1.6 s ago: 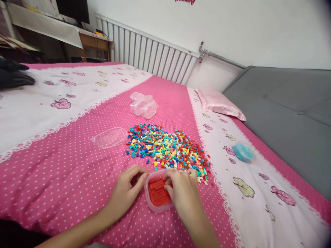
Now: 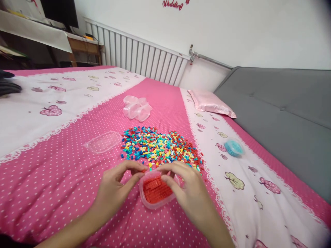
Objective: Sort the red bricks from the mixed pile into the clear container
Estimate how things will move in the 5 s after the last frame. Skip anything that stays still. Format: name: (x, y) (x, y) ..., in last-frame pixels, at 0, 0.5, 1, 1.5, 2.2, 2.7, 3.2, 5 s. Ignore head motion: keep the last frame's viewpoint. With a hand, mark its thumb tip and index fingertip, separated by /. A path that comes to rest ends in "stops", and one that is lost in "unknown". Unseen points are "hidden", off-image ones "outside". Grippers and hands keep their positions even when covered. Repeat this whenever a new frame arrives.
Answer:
small red brick: (160, 174) (152, 182) (152, 180) (164, 178) (163, 183) stops
left hand: (142, 172)/(143, 171) (147, 183)/(155, 186) (146, 178)/(149, 176) (143, 189)/(146, 176) (152, 206)/(151, 178) stops
right hand: (164, 175)/(156, 174) (157, 186)/(151, 183) (157, 185)/(149, 176) (172, 178)/(160, 177) (170, 181)/(160, 180) (167, 182)/(157, 184) (167, 184)/(159, 180) (165, 186)/(158, 181)

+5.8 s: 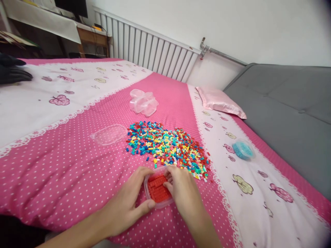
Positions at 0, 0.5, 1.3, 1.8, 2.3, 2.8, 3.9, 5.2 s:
left hand: (156, 201)/(157, 175) (151, 199)/(151, 171) (145, 139)/(146, 140) (148, 143)/(149, 143) (149, 152)/(149, 147) (143, 147)/(150, 145) (146, 144)/(145, 143) (138, 133)/(139, 129)
right hand: (170, 185)/(163, 178) (173, 170)/(171, 174) (182, 174)/(175, 178) (183, 174)/(178, 187) (184, 177)/(180, 191) (184, 177)/(179, 190) stops

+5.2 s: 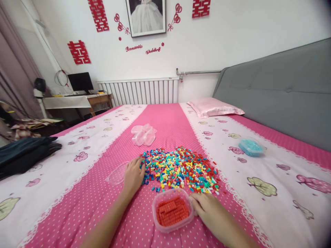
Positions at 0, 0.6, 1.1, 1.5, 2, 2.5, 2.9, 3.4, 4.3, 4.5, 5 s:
small red brick: hidden hidden hidden hidden (156, 160) (186, 190) (186, 191) (183, 192) (183, 195) (185, 195) (186, 199)
left hand: (146, 164)/(146, 160) (146, 158)/(144, 153) (145, 158)/(143, 153) (147, 157)/(146, 153) (158, 158)/(156, 160) (184, 191)/(187, 195) (186, 188)/(190, 198) (177, 192)/(179, 185) (179, 197)/(182, 191) (181, 197)/(184, 191) (183, 201)/(186, 196)
right hand: (192, 196)/(192, 212) (192, 196)/(190, 209) (193, 196)/(191, 210) (192, 195)/(189, 209) (192, 185)/(186, 187) (188, 187)/(183, 191) (189, 190)/(182, 191) (188, 193)/(185, 192) (184, 198)/(182, 190) (184, 204)/(184, 191) (185, 210)/(188, 196)

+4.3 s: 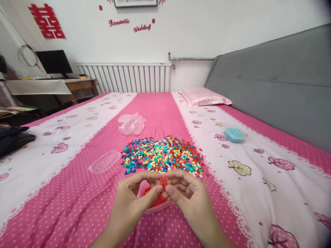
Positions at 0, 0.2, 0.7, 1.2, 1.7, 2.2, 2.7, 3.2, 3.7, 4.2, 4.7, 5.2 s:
small red brick: (164, 182) (165, 183) (166, 186) (165, 186) (164, 188) (167, 188) (167, 189) (169, 187) (169, 184) (167, 184) (166, 185) (164, 186)
left hand: (160, 184)/(163, 179) (162, 185)/(165, 179) (163, 188)/(166, 183) (161, 188)/(166, 183) (159, 186)/(163, 189) (162, 187)/(166, 191) (165, 188)/(167, 190) (166, 186)/(169, 188) (164, 188)/(168, 187) (162, 189)/(168, 188) (165, 186)/(167, 187) (163, 191)/(165, 190)
right hand: (164, 185)/(164, 177) (163, 191)/(165, 179) (163, 197)/(167, 183) (164, 191)/(166, 184) (164, 186)/(164, 192) (168, 185)/(167, 191) (171, 185)/(167, 193) (172, 185)/(169, 192) (170, 183)/(169, 189) (169, 184)/(167, 188) (166, 187)/(166, 190) (166, 188)/(164, 191)

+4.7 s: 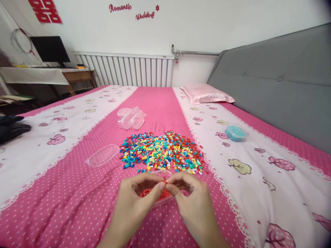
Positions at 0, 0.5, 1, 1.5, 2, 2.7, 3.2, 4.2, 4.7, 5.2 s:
small red brick: hidden hidden hidden (160, 184) (145, 169) (138, 175) (138, 177) hidden hidden hidden
left hand: (164, 183)/(167, 184) (162, 188)/(164, 186) (156, 179)/(165, 176) (158, 183)/(162, 188) (143, 170)/(144, 168) (136, 176)/(139, 175) (135, 178)/(139, 177) (139, 179)/(142, 179) stops
right hand: (165, 183)/(165, 187) (165, 185)/(164, 187) (164, 177)/(160, 174) (165, 183)/(160, 187) (166, 177)/(167, 176) (165, 181)/(161, 180) (166, 180)/(160, 180) (165, 183)/(162, 181) (165, 184)/(160, 186) (165, 183)/(160, 186)

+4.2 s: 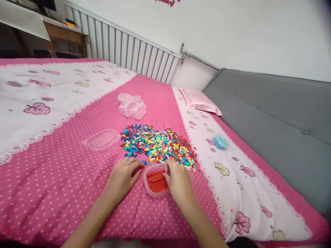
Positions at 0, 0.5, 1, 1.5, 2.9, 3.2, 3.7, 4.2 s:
small red brick: hidden hidden hidden hidden (171, 171) (167, 171) (168, 167) (154, 180)
left hand: (143, 168)/(144, 168) (142, 168)/(144, 169) (142, 168)/(144, 169) (142, 168)/(144, 168) (170, 167)/(171, 171) (169, 171)/(166, 173) (169, 167)/(166, 170) (150, 179)/(154, 185)
right hand: (167, 175)/(165, 173) (167, 176)/(164, 177) (168, 175)/(164, 176) (170, 175)/(164, 176) (198, 163)/(200, 163) (197, 165)/(199, 163) (197, 166)/(198, 163) (196, 168)/(196, 166)

